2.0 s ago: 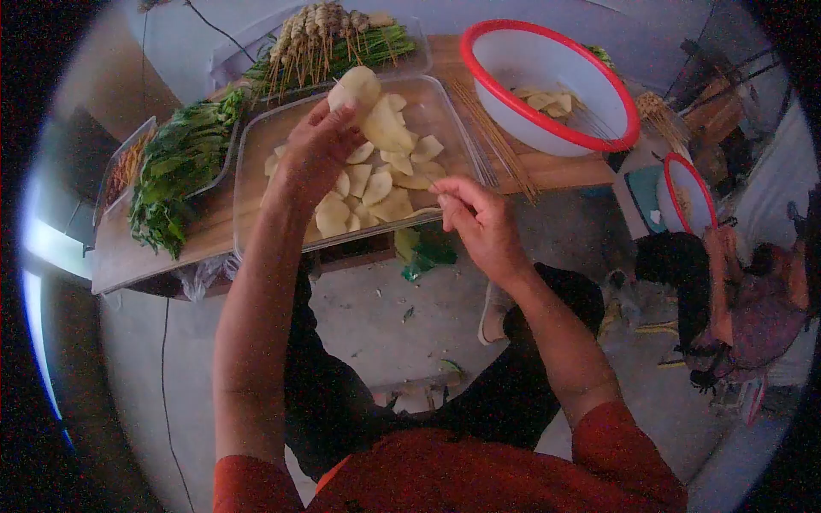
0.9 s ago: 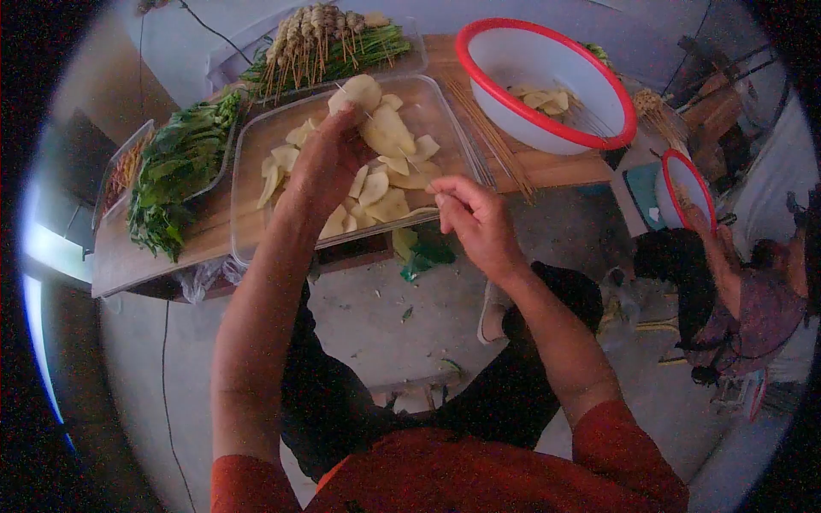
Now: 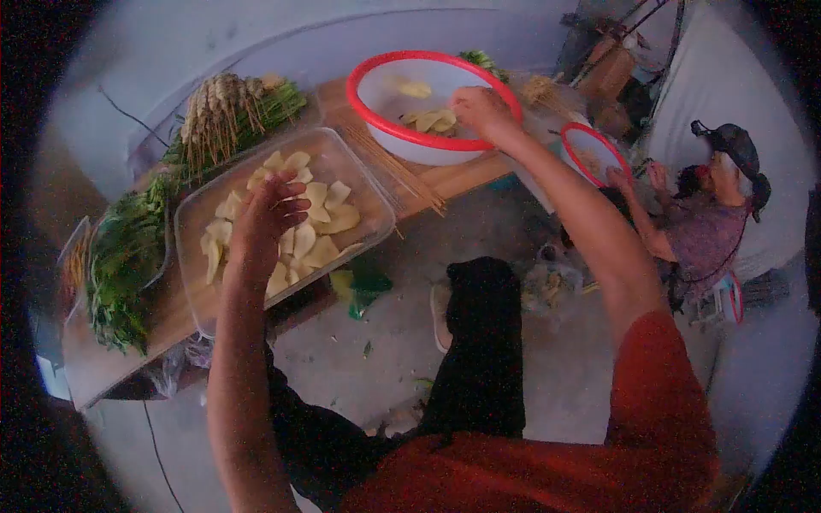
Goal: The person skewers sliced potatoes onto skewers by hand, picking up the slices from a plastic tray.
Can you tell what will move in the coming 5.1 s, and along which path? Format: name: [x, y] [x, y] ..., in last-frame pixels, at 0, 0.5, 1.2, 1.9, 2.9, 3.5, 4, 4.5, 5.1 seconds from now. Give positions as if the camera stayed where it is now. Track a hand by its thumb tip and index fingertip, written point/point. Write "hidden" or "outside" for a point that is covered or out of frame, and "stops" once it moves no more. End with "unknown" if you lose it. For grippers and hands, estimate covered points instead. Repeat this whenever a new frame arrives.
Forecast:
skewer threaded with potato slices: [418, 90] [427, 123] hidden hidden hidden hidden hidden hidden hidden
thin metal skewer: hidden hidden hidden hidden hidden hidden hidden [405, 220] [336, 254]
left hand: [269, 171]/[293, 172] [274, 176]/[295, 175] [272, 185]/[290, 178] [259, 185]/[277, 178] [265, 184]/[283, 179] [270, 187]/[286, 183] [268, 187]/[282, 183] [272, 189]/[289, 185] [298, 189]/[312, 186]
right hand: [454, 104]/[456, 103] [448, 117]/[449, 117] [396, 197]/[401, 197] [398, 188]/[402, 180] [398, 194]/[406, 199] [393, 186]/[398, 183] [395, 190]/[400, 180] [408, 218]/[409, 225] [332, 257]/[329, 259]

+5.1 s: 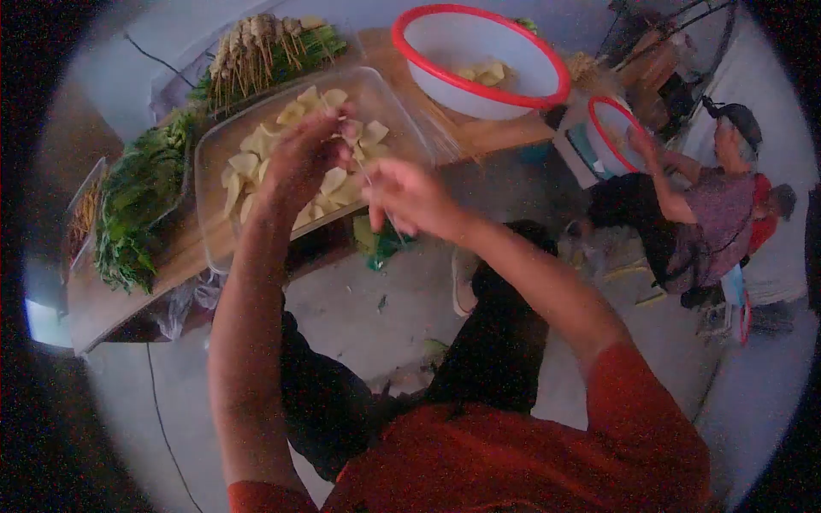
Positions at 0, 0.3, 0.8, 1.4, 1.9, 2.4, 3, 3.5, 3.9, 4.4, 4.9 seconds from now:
thin metal skewer: [372, 187] [411, 142] [434, 123] [433, 105] [428, 107] [434, 104] [464, 93] [450, 107] [438, 119] hidden hidden
long oval potato slice with a split: hidden [379, 156] [372, 130] [386, 124] [390, 131] [392, 132] [422, 111] [397, 144] [399, 139] [388, 150] hidden
left hand: [337, 116]/[352, 116] [369, 164]/[373, 144] [364, 128]/[361, 120] [361, 117]/[372, 123] [369, 120]/[378, 126] [372, 119]/[386, 122] [387, 161]/[389, 159] [386, 137]/[386, 143] [382, 130]/[392, 130] [370, 134]/[381, 136] [428, 151]/[439, 135]
right hand: [367, 188]/[363, 193] [411, 96]/[401, 97] [432, 122]/[419, 125] [407, 127]/[405, 132] [410, 131]/[405, 136] [413, 132]/[402, 136] [441, 112]/[438, 121] [412, 136]/[402, 137] [416, 131]/[405, 129] [396, 140]/[390, 140] [412, 105]/[402, 109]

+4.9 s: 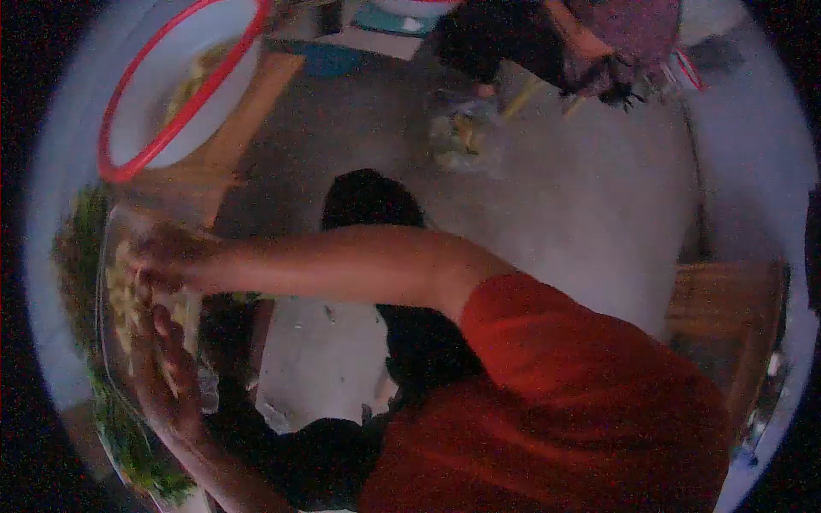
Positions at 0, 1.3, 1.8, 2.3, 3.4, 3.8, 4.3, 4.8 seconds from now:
thin metal skewer: hidden hidden [118, 311] [134, 312] [140, 314] [141, 322] [143, 322] [149, 324]
broad pale potato slice: hidden hidden hidden hidden hidden hidden [151, 318] [111, 321]
left hand: [153, 336]/[150, 294] [75, 373]/[69, 351] [149, 349]/[139, 334] [124, 364]/[121, 351] [156, 348]/[145, 340] [149, 339]/[143, 332] [148, 324]/[145, 315] [112, 343]/[116, 327]
right hand: [129, 265]/[131, 274] [118, 273]/[125, 291] [130, 316]/[134, 331] [138, 313]/[140, 324] [143, 315]/[148, 326] [144, 321]/[150, 331] stops

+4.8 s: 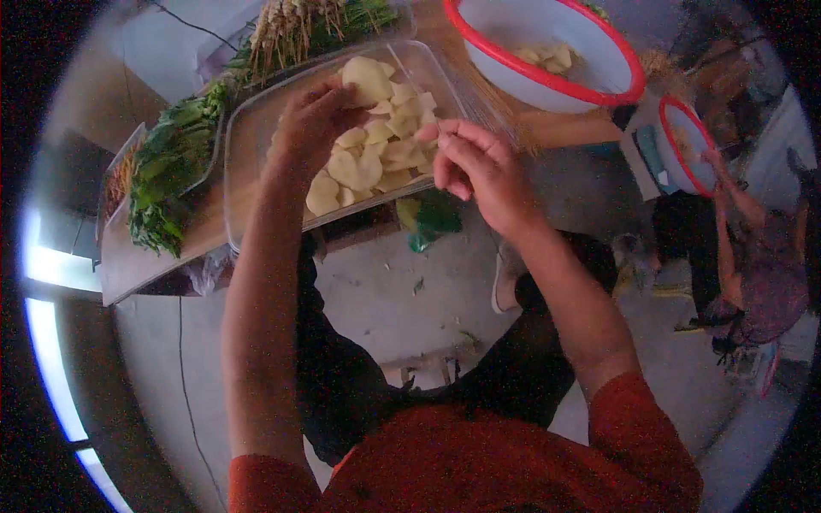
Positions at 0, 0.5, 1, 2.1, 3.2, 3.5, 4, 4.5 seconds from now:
thin metal skewer: [439, 133] [409, 150] [407, 150] stops
broad pale potato slice: [366, 81] [349, 76] [345, 77] [338, 82] [336, 83] [336, 84] [349, 91] [351, 90]
left hand: [344, 90]/[358, 90] [326, 87]/[338, 81] [324, 86]/[335, 85] [317, 89]/[327, 93] [315, 90]/[325, 90] [315, 94]/[322, 95] [322, 99]/[327, 100] [325, 99]/[335, 96]
right hand: [448, 133]/[421, 137] [420, 161]/[395, 155] [418, 158]/[394, 160] [413, 168]/[386, 165] [411, 168]/[384, 168] [411, 168]/[384, 169] [413, 171]/[387, 167] [414, 163]/[385, 157]

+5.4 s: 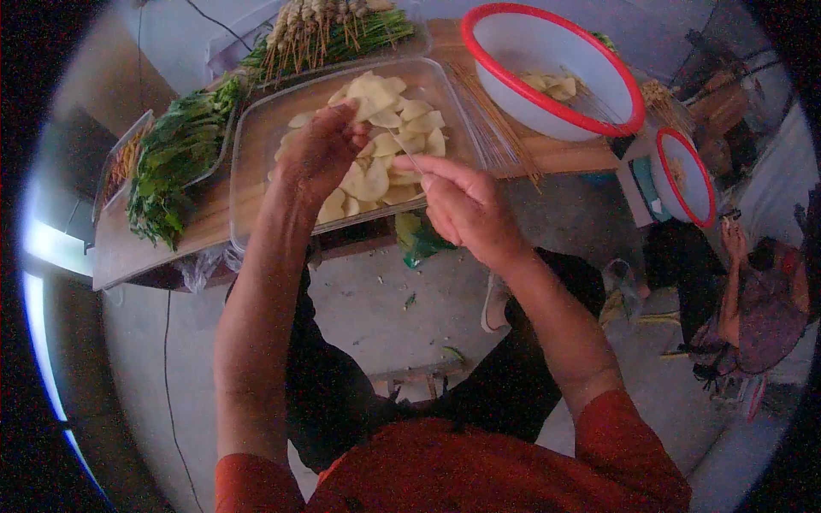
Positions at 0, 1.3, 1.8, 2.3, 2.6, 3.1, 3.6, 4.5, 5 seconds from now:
thin metal skewer: [419, 171] [419, 172] [418, 175] [414, 178] [414, 178] [414, 178] [414, 179] [422, 177] [437, 181]
broad pale potato slice: [371, 96] [359, 91] [358, 94] [357, 94] [356, 94] [356, 94] [359, 97] [392, 110] [406, 118]
left hand: [341, 107]/[354, 105] [336, 102]/[339, 102] [332, 109]/[341, 106] [333, 108]/[341, 108] [334, 108]/[341, 110] [336, 107]/[343, 108] [341, 109]/[344, 110] [372, 119]/[375, 122] [393, 123]/[400, 127]
right hand: [428, 179]/[401, 168] [433, 186]/[404, 179] [433, 189]/[404, 179] [426, 193]/[401, 183] [426, 192]/[399, 185] [426, 190]/[399, 184] [424, 191]/[397, 183] [428, 173]/[398, 168] [426, 166]/[421, 147]

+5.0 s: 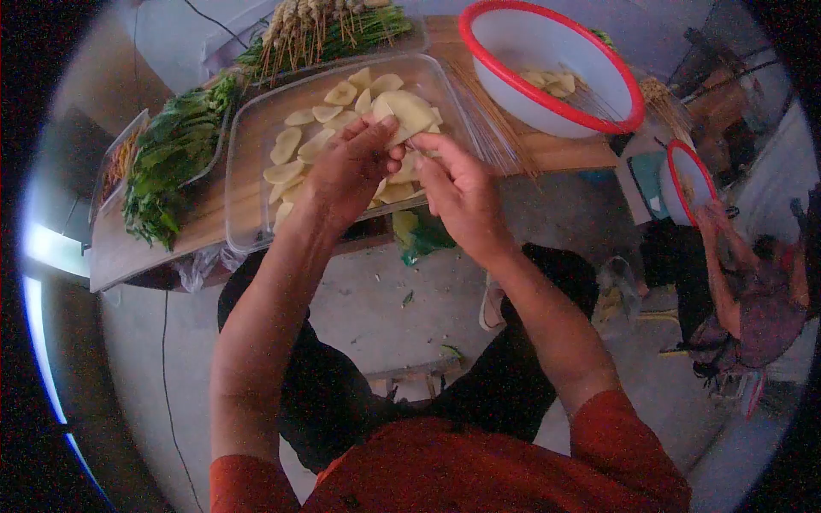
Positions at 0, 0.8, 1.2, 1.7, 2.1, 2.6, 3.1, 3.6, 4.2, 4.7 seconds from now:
thin metal skewer: [434, 180] [460, 228] [461, 235] [463, 235] [462, 239] [452, 228] [438, 218] [432, 215] [422, 216] [420, 217]
broad pale potato slice: [402, 115] [393, 113] [392, 116] [393, 115] [392, 115] [389, 117] [385, 115] [382, 117] [370, 117] [367, 124]
left hand: [389, 120]/[395, 124] [383, 120]/[375, 128] [383, 121]/[376, 130] [385, 124]/[374, 134] [384, 124]/[381, 130] [379, 126]/[380, 133] [371, 116]/[379, 127] [360, 121]/[381, 126] [348, 118]/[370, 117] [336, 115]/[365, 110]
right hand: [422, 165]/[417, 145] [428, 168]/[407, 147] [426, 166]/[406, 150] [425, 157]/[408, 154] [421, 154]/[407, 150] [419, 158]/[403, 154] [404, 164]/[396, 161] [399, 158]/[396, 167] [388, 172]/[383, 170] [389, 175]/[382, 160]

